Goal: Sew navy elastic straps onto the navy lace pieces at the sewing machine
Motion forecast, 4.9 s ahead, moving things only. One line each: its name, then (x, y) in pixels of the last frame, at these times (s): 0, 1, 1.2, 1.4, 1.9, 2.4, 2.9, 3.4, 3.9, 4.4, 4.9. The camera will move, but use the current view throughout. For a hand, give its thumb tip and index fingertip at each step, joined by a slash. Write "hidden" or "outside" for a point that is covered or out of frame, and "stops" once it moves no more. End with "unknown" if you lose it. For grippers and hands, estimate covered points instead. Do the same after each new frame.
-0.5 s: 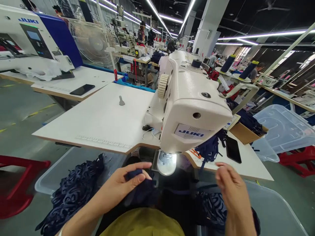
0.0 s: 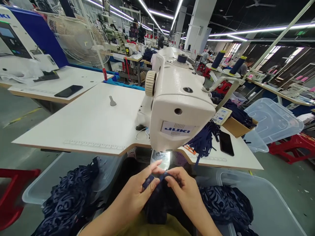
navy lace bra piece: (157, 197) (155, 205) (158, 205) (162, 207) (165, 199) (163, 196) (164, 198) (164, 197) (161, 194) (163, 199) (162, 198)
left hand: (158, 180)/(161, 165) (160, 184)/(159, 194) (161, 185)/(163, 192) (162, 190)/(164, 195) (159, 185)/(158, 188) (159, 187)/(160, 191) (162, 187)/(158, 188) (162, 181)/(158, 182) (164, 180)/(161, 180) (161, 185)/(161, 188) (162, 184)/(160, 185)
right hand: (167, 178)/(166, 177) (168, 181)/(163, 181) (166, 182)/(163, 185) (169, 176)/(166, 181) (171, 176)/(168, 172) (170, 180)/(164, 182) (168, 183)/(165, 180) (175, 172)/(171, 176) (170, 181)/(165, 177) (171, 180)/(172, 186) (168, 180)/(169, 182)

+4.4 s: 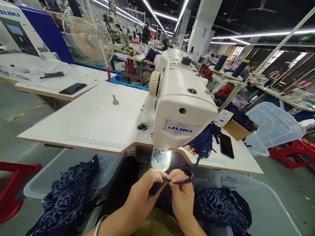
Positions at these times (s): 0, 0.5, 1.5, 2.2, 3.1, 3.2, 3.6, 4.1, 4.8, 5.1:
navy lace bra piece: (163, 197) (162, 196) (158, 178) (167, 169) (166, 163) (167, 163) (167, 164) (164, 169) (171, 188) (170, 184)
left hand: (162, 183)/(162, 186) (163, 182)/(160, 184) (152, 172)/(145, 160) (161, 170)/(168, 164) (164, 168)/(168, 158) (164, 168)/(168, 158) (164, 168)/(165, 157) (165, 169)/(169, 159) (127, 174)/(134, 172) (158, 183)/(163, 182)
right hand: (172, 179)/(172, 184) (169, 179)/(169, 181) (166, 163)/(168, 161) (171, 150)/(170, 150) unknown

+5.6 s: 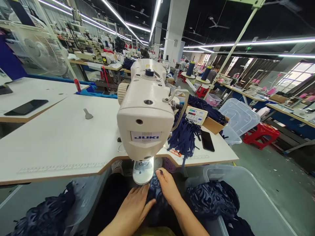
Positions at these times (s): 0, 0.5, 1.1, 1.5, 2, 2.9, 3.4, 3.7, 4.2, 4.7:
navy lace bra piece: (156, 191) (150, 200) (146, 190) (151, 188) (151, 183) (153, 181) (151, 181) (150, 179) (152, 179) (149, 185)
left hand: (150, 197)/(153, 191) (155, 208)/(151, 183) (139, 187)/(150, 177) (142, 182)/(152, 173) (141, 177)/(148, 168) (140, 179)/(146, 167) (136, 179)/(145, 167) (145, 179)/(146, 168) (143, 181)/(148, 167) (140, 185)/(149, 171)
right hand: (158, 172)/(154, 180) (150, 189)/(147, 197) (152, 176)/(146, 167) (153, 165)/(152, 162) (154, 158)/(152, 156) (154, 157)/(151, 159) unknown

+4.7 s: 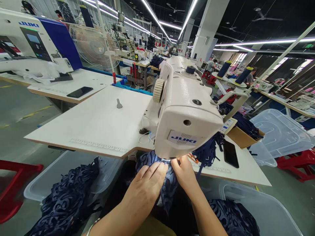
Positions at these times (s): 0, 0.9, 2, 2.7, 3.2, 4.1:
navy lace bra piece: (166, 182) (166, 180) (186, 204) (163, 191) (167, 194) (155, 192)
navy elastic strap: hidden hidden hidden hidden (205, 166) (181, 160)
left hand: (159, 180)/(169, 168) (157, 177)/(166, 166) (169, 209)/(175, 189) (166, 170)/(162, 171) (171, 182)/(166, 169) (154, 178)/(162, 173)
right hand: (174, 158)/(177, 161) (173, 157)/(172, 159) (192, 175)/(189, 182) (195, 145)/(195, 149) (213, 148)/(214, 149) (173, 165)/(173, 157)

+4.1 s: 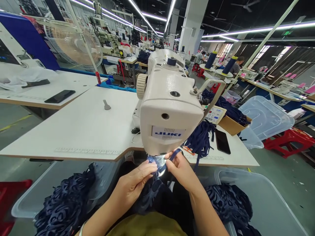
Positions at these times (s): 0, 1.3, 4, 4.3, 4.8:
navy lace bra piece: (150, 190) (156, 186) (162, 184) (161, 186) (165, 187)
navy elastic strap: (174, 155) (158, 158) (156, 158) (153, 158) (158, 159)
left hand: (148, 177)/(156, 171) (157, 174)/(163, 168) (161, 174)/(163, 162) (159, 175)/(161, 162) (161, 176)/(166, 165)
right hand: (167, 161)/(166, 153) (165, 150)/(160, 149) (162, 147)/(157, 141) (167, 159)/(167, 165) (166, 170)/(165, 178)

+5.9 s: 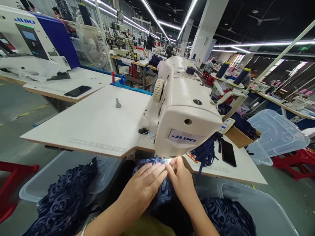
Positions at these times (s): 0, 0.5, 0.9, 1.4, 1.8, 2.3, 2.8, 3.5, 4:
navy lace bra piece: (162, 187) (168, 185) (169, 185) (170, 183) (170, 175) (170, 175) (159, 164) stops
left hand: (157, 181)/(168, 173) (165, 175)/(170, 164) (167, 173)/(170, 164) (166, 173)/(167, 163) (178, 188)/(169, 166) (158, 182)/(161, 169) (152, 179)/(166, 172) (156, 179)/(166, 169) (157, 179)/(166, 167)
right hand: (167, 165)/(171, 167) (173, 159)/(174, 161) (174, 158)/(174, 160) (180, 166)/(179, 166) (191, 172)/(193, 180) (193, 167)/(193, 167) (174, 168)/(171, 160) (173, 163)/(169, 168) (172, 160)/(169, 168)

